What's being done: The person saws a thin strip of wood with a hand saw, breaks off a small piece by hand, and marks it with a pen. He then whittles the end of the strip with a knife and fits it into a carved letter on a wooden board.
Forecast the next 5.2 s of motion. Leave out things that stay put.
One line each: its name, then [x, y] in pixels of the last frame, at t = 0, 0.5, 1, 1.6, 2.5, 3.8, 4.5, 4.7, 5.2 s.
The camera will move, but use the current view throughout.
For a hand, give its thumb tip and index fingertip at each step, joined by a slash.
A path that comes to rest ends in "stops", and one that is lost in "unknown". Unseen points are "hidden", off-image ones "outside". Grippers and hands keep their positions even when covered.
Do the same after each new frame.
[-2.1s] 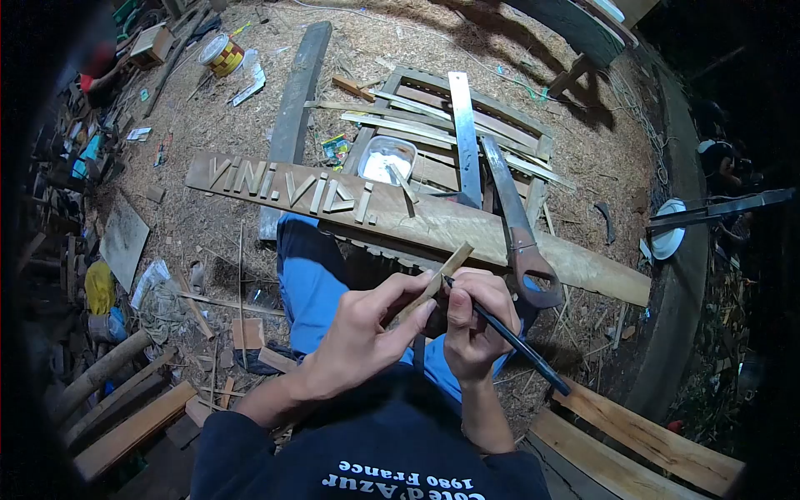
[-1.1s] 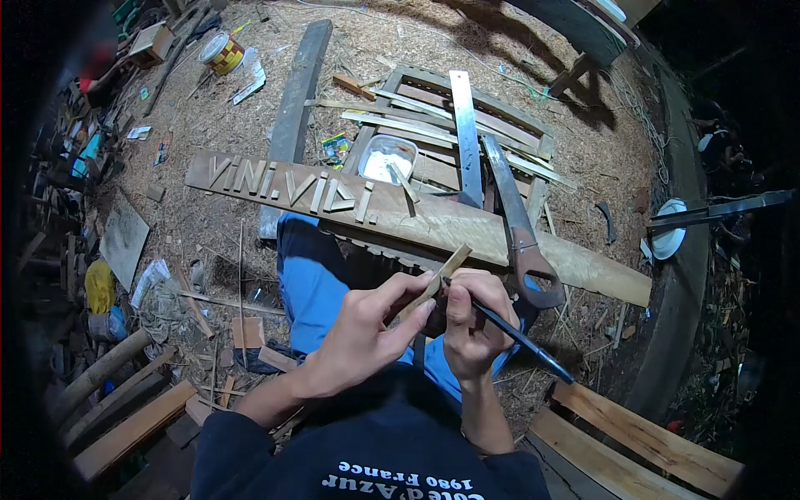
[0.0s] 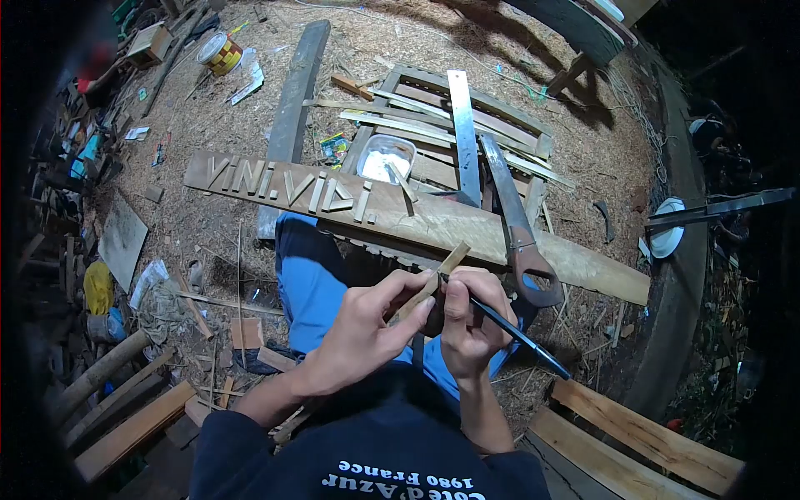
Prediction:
black pen: [508, 326] [512, 324] [509, 322] [510, 320] [510, 322] [509, 320] [512, 312] [513, 310] [513, 302]
right hand: [445, 281]/[454, 274] [445, 281]/[453, 274] [445, 277]/[450, 275] [448, 277]/[450, 275] [447, 277]/[447, 275] [441, 280]/[442, 278] [448, 273]/[449, 273] [449, 271]/[450, 271] [452, 264]/[450, 264]

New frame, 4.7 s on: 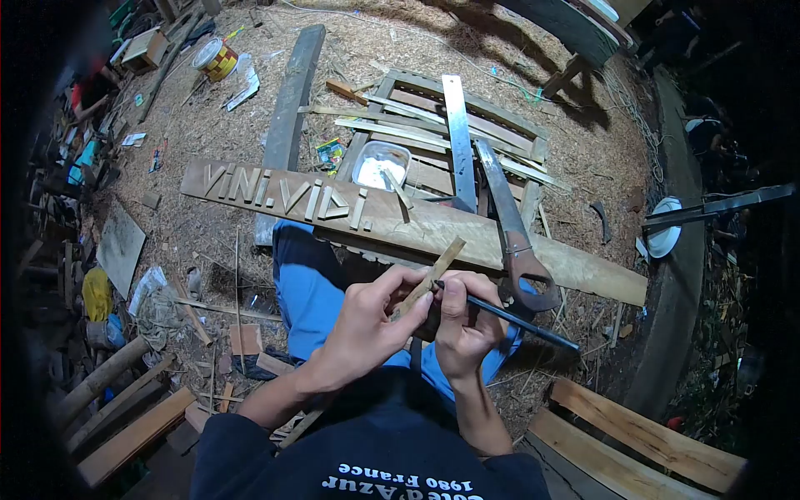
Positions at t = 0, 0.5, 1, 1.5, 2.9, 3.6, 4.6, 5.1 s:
thin wood strip: [416, 292] [416, 289] [393, 270] [375, 255] [519, 254] [403, 337] [530, 244] [532, 244]
black pen: [509, 316] [508, 309] [510, 230] [465, 182] [457, 191] stops
hand saw: [510, 226] [510, 226] [510, 226] [510, 226] [572, 258] [546, 258] stops
left hand: [426, 299]/[423, 279] [426, 293]/[426, 271] [407, 275]/[404, 253] [387, 252]/[386, 240] [516, 257]/[515, 245] [512, 253]/[517, 242] [523, 244]/[520, 236] [522, 247]/[520, 239]
right hand: [444, 279]/[445, 279] [447, 272]/[445, 272] [473, 233]/[462, 251] [439, 205]/[453, 199] [536, 304]/[552, 294] [507, 306]/[528, 292] [498, 298]/[527, 279] [500, 300]/[526, 282]

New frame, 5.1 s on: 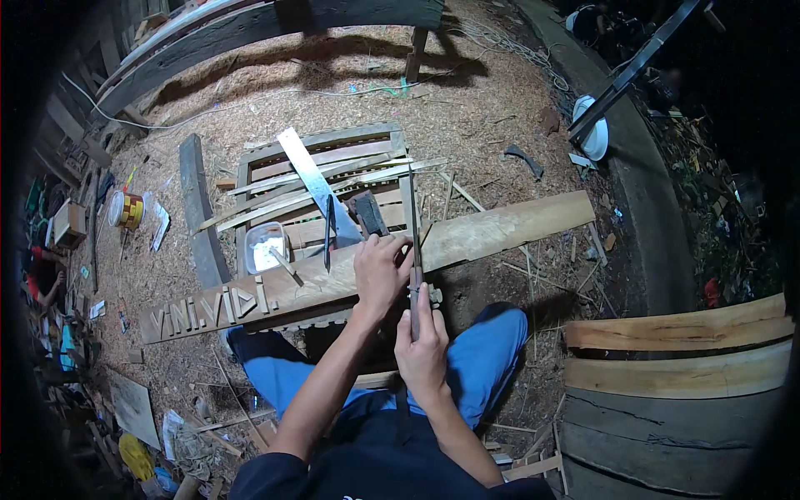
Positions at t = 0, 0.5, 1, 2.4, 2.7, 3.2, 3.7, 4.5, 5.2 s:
thin wood strip: [422, 239] [424, 235] [425, 232] [340, 400] [345, 389] stops
right hand: [408, 311]/[425, 281] [411, 312]/[427, 280] [413, 318]/[429, 287] [413, 317]/[429, 288] [411, 307]/[427, 277] [414, 317]/[430, 288] [414, 323]/[429, 293] [428, 311]/[447, 287] [419, 316]/[437, 291]

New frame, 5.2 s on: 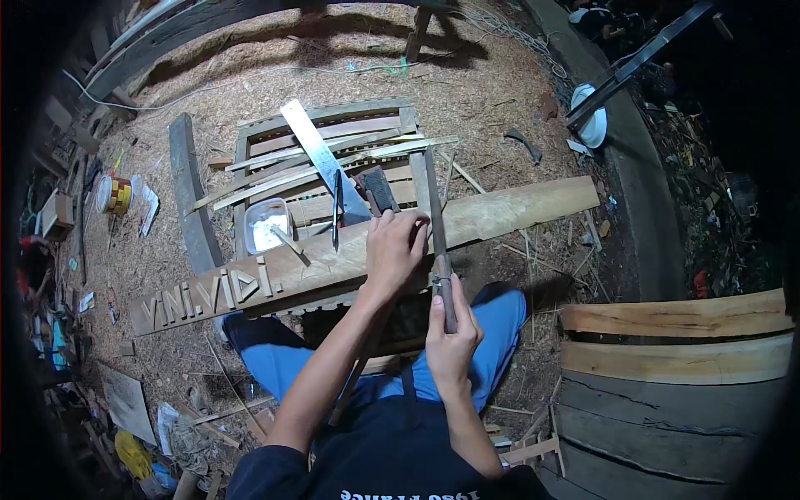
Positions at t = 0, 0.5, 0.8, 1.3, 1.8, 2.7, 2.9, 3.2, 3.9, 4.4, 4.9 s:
thin wood strip: [355, 375] [355, 373] [357, 373] [358, 371] [357, 373] [357, 374] [358, 371] [357, 372] [356, 372] [357, 373] [434, 221]
hand saw: [439, 237] [432, 240] [434, 237] [435, 238] [435, 237] [433, 226] [435, 241] [432, 239] [432, 218] [433, 213] [448, 232]
right hand: [439, 296]/[457, 270] [428, 296]/[439, 269] [432, 295]/[442, 268] [434, 294]/[444, 272] [434, 293]/[445, 271] [434, 283]/[445, 257] [435, 304]/[445, 278] [431, 292]/[443, 264] [433, 270]/[444, 246] [434, 262]/[444, 238] [456, 283]/[465, 264]

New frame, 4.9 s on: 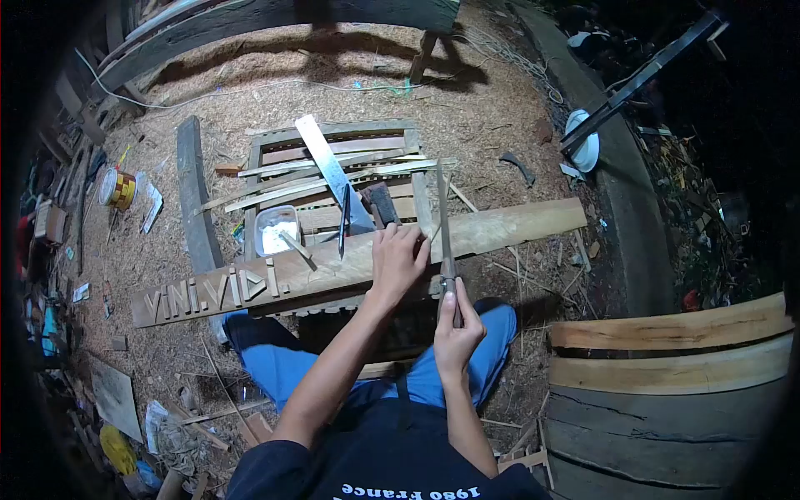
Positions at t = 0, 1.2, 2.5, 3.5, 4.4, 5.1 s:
thin wood strip: [432, 235] [365, 255] [335, 274] [281, 365] [245, 358] [232, 355]
hand saw: [446, 244] [403, 230] [369, 220] [376, 227] stops
left hand: [430, 238]/[420, 239] [365, 271]/[360, 251] [334, 286]/[334, 269] [363, 327]/[360, 305] [325, 338]/[335, 316] [319, 344]/[337, 316]
right hand: [451, 290]/[460, 273] [420, 285]/[426, 267] [374, 277]/[384, 251] [385, 305]/[383, 286] [360, 326]/[362, 323] [367, 333]/[374, 318]

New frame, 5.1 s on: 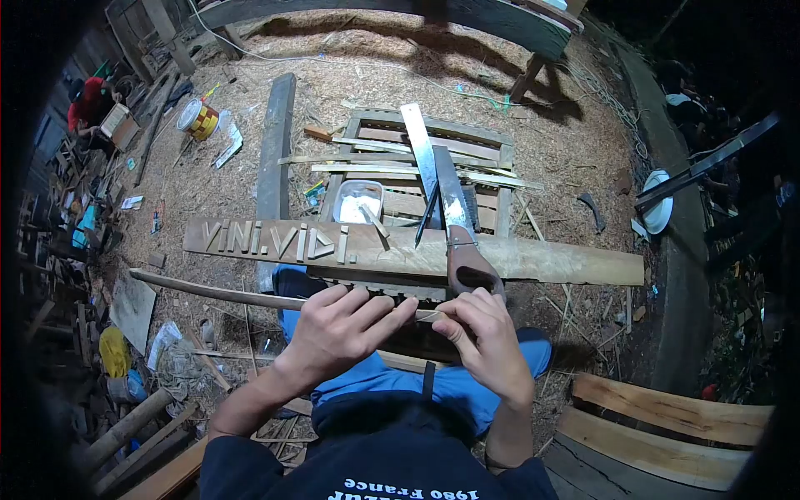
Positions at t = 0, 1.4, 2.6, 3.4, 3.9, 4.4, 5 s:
thin wood strip: [290, 304] [317, 341] [326, 345] [321, 315] [310, 307] [318, 312] [312, 313]
left hand: [381, 319]/[408, 298] [426, 338]/[416, 330] [430, 334]/[418, 331] [427, 341]/[417, 327] [422, 336]/[409, 328] [410, 332]/[396, 325] [416, 326]/[403, 319]
right hand: [431, 322]/[441, 310] [455, 329]/[465, 323] [457, 320]/[456, 316] [443, 341]/[452, 324] [439, 337]/[452, 325] [444, 326]/[454, 318] [440, 329]/[456, 328]

